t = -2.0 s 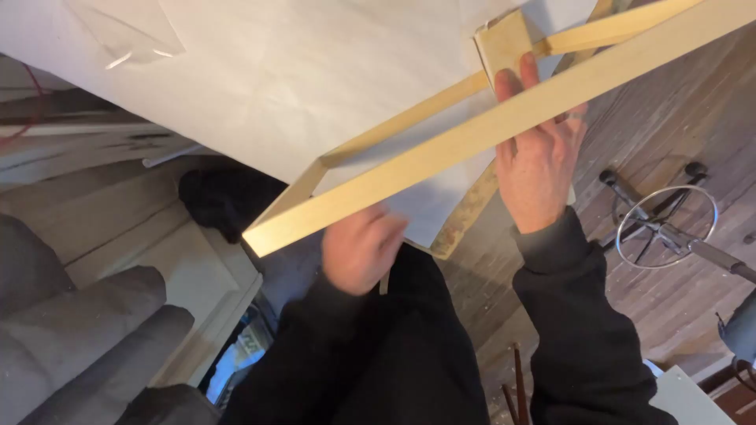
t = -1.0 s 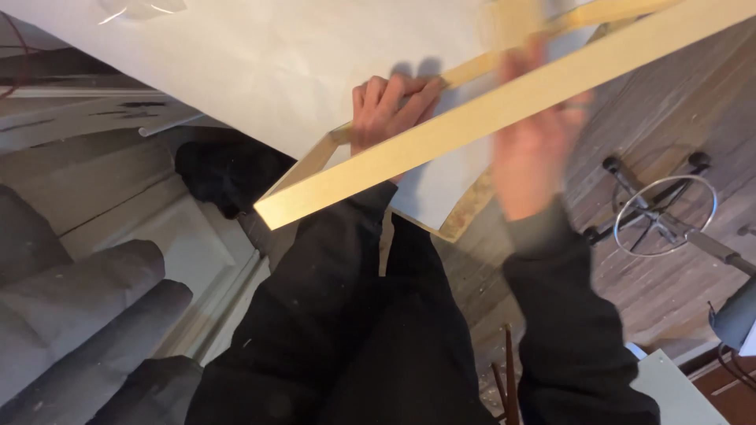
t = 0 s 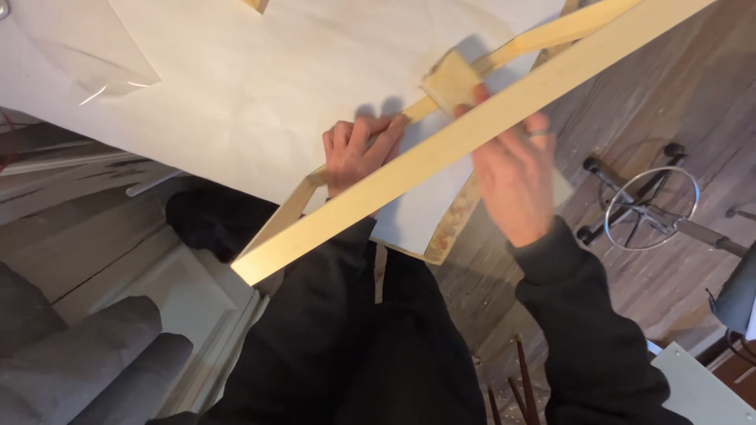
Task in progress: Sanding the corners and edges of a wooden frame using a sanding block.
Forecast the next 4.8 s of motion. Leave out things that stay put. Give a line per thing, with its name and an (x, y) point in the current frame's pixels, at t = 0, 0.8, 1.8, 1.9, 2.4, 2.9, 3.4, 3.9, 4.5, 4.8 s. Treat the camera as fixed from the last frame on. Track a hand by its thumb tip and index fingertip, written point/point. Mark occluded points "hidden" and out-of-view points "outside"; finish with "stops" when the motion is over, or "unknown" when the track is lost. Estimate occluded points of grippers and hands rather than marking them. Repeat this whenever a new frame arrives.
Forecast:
light wooden frame: (467, 136) (468, 135) (468, 128) (464, 129) (465, 132) (472, 142) (397, 128) (392, 133) (386, 132) (381, 137)
sanding block: (463, 92) (452, 86) (500, 57) (499, 53) (496, 58) (476, 71) (498, 72) (496, 78) (455, 111) (451, 110)
left hand: (402, 133)/(403, 115) (402, 129)/(407, 126) (403, 131)/(406, 122) (404, 134)/(406, 118) (404, 141)/(404, 120) (332, 247)/(304, 224) (306, 196)/(299, 178) (302, 186)/(295, 172) stops
right hand: (466, 141)/(455, 114) (458, 140)/(444, 110) (486, 118)/(478, 88) (485, 111)/(479, 76) (486, 126)/(479, 88) (473, 127)/(463, 86) (489, 124)/(486, 89) (487, 129)/(482, 99) (468, 145)/(457, 117) (458, 144)/(452, 117)

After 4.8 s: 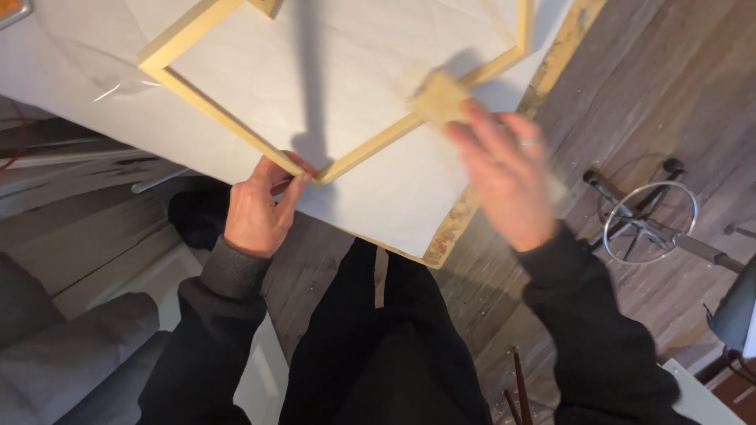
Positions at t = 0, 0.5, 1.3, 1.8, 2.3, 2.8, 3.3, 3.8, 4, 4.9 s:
light wooden frame: (384, 138) (387, 134) (371, 146) (389, 132) (394, 130) (381, 130) (378, 132) (380, 133) (380, 129) (390, 120)
sanding block: (454, 113) (505, 66) (424, 134) (436, 105) (352, 178) (349, 168) (334, 194) (330, 185) (334, 193) (343, 188)
left hand: (306, 180)/(300, 168) (306, 181)/(299, 169) (310, 179)/(299, 166) (313, 174)/(306, 161) (310, 175)/(303, 162) (315, 177)/(278, 144) stops
right hand: (459, 147)/(454, 120) (501, 118)/(494, 85) (437, 165)/(421, 140) (432, 163)/(417, 131) (369, 210)/(349, 183) (349, 213)/(334, 182) (333, 228)/(320, 197) (330, 224)/(317, 191) (335, 230)/(321, 201) (348, 221)/(332, 193)

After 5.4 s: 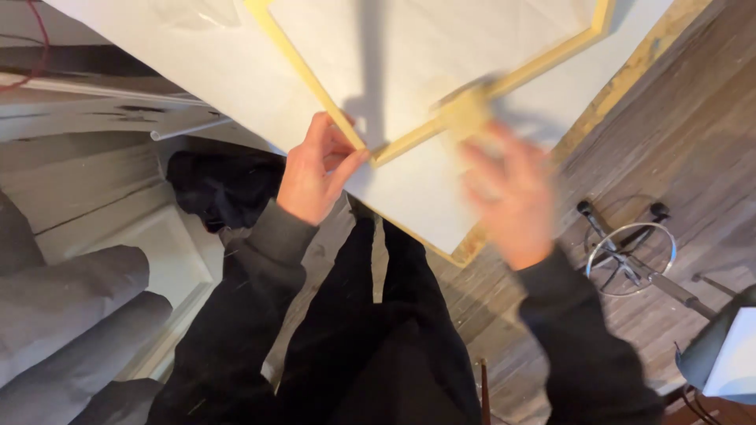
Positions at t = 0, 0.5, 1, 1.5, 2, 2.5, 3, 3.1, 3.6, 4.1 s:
light wooden frame: (502, 86) (491, 98) (475, 4) outside (406, 136) (457, 108) (463, 160) (467, 140) (461, 133) (463, 142)
sanding block: (472, 124) (620, 197) (609, 199) (500, 190) (532, 213) (489, 159) (497, 95) (500, 87) (482, 160) (467, 97)
left hand: (367, 154)/(350, 124) (367, 163)/(352, 127) (357, 161)/(353, 131) (511, 146)/(641, 89) (280, 169)/(247, 111) (312, 164)/(300, 148) (309, 223)/(309, 220) (408, 182)/(408, 166) (436, 130)/(442, 101) (443, 130)/(437, 98)
right hand: (475, 171)/(470, 163) (598, 207)/(629, 183) (584, 223)/(612, 199) (480, 203)/(486, 170) (508, 226)/(521, 207) (481, 191)/(479, 169) (489, 149)/(491, 117) (486, 146)/(488, 121) (481, 187)/(481, 157) (458, 147)/(461, 117)

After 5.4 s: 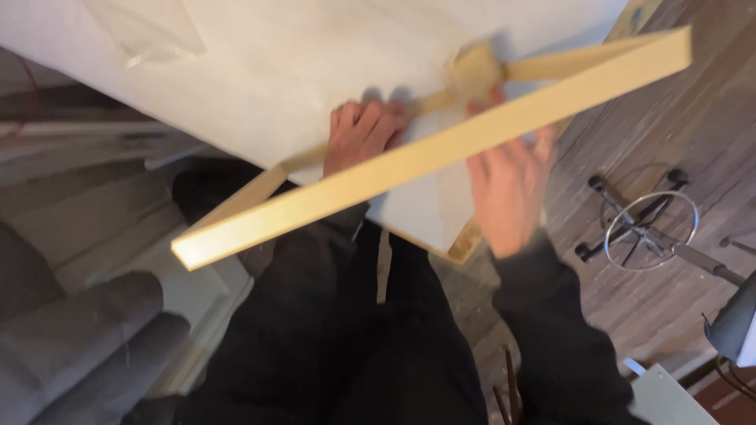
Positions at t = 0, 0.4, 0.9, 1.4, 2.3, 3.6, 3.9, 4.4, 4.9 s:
light wooden frame: (443, 148) (442, 145) (450, 145) (443, 161) (426, 189) (501, 151) (433, 64) (483, 46) (496, 36)
sanding block: (477, 85) (449, 82) (482, 76) (438, 109) (423, 233) (400, 123) (462, 98) (442, 112) (422, 110)
left hand: (407, 122)/(405, 125) (406, 119)/(404, 126) (406, 128)/(401, 122) (403, 139)/(404, 118) (287, 183)/(275, 166) (354, 177)/(348, 153) (379, 119)/(370, 91) (378, 114)/(371, 85) (380, 115)/(376, 87)
right hand: (461, 139)/(455, 111) (449, 132)/(440, 105) (464, 140)/(463, 104) (431, 167)/(430, 130) (427, 275)/(422, 253) (409, 168)/(397, 144) (450, 141)/(445, 104) (432, 146)/(421, 113) (428, 140)/(414, 103)

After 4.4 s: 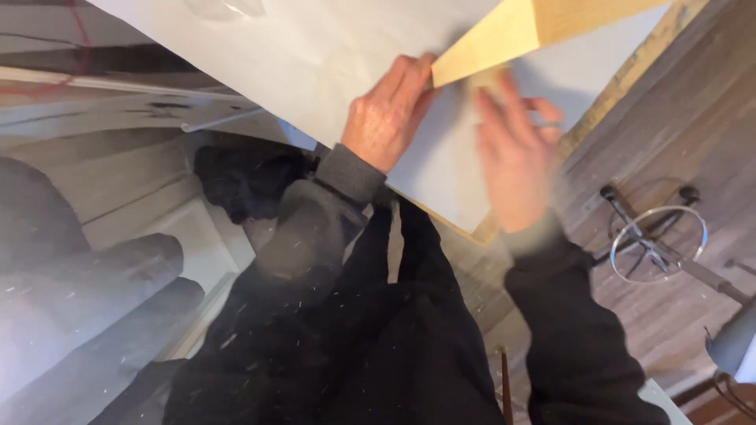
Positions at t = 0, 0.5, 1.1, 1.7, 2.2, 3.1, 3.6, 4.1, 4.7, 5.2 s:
light wooden frame: (543, 24) (557, 16) (541, 14) (552, 24) (568, 24) (546, 36) (566, 50) (561, 42) (615, 25) (615, 16)
sanding block: (490, 89) (472, 86) (466, 88) (472, 94) (558, 80) (582, 74) (572, 90) (546, 86) (528, 96) (534, 82)
left hand: (430, 85)/(431, 54) (431, 86)/(434, 57) (429, 87)/(431, 55) (433, 88)/(433, 56) (433, 85)/(433, 59) (406, 103)/(413, 77) (411, 104)/(413, 87) (408, 103)/(411, 84) (424, 94)/(427, 75) (431, 92)/(433, 67)
right hand: (475, 122)/(471, 88) (472, 116)/(466, 77) (470, 112)/(469, 77) (482, 116)/(477, 75) (532, 112)/(528, 76) (553, 96)/(550, 60) (546, 94)/(543, 86) (536, 97)/(533, 80) (522, 107)/(515, 81) (506, 106)/(505, 77)

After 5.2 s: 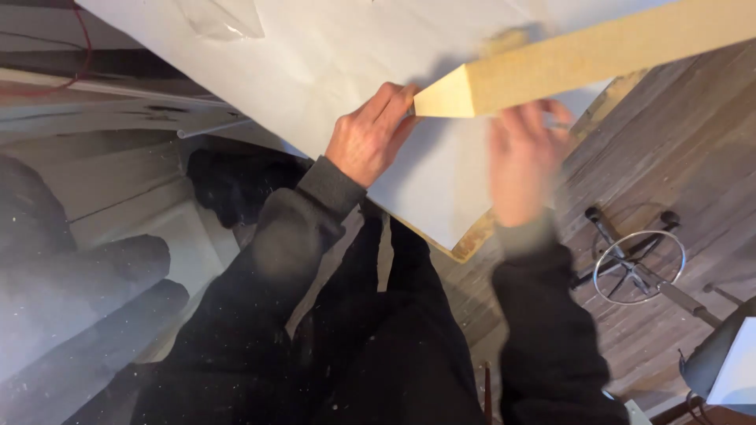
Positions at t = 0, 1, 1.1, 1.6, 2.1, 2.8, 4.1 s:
light wooden frame: (579, 59) (573, 48) (569, 47) (543, 50) (489, 29) (482, 128) (523, 118)
sanding block: (510, 112) (446, 124) (461, 128) (458, 118) (566, 204) (520, 136) (473, 146)
left hand: (415, 117)/(417, 96) (417, 114)/(418, 93) (416, 114)/(417, 93) (419, 113)/(419, 93) (447, 140)/(450, 122) (440, 115)/(442, 90) (438, 107)/(440, 78)
right hand: (486, 133)/(484, 106) (444, 146)/(436, 120) (456, 156)/(450, 129) (460, 143)/(460, 107) (545, 237)/(559, 214) (511, 174)/(513, 145) (450, 176)/(459, 149)

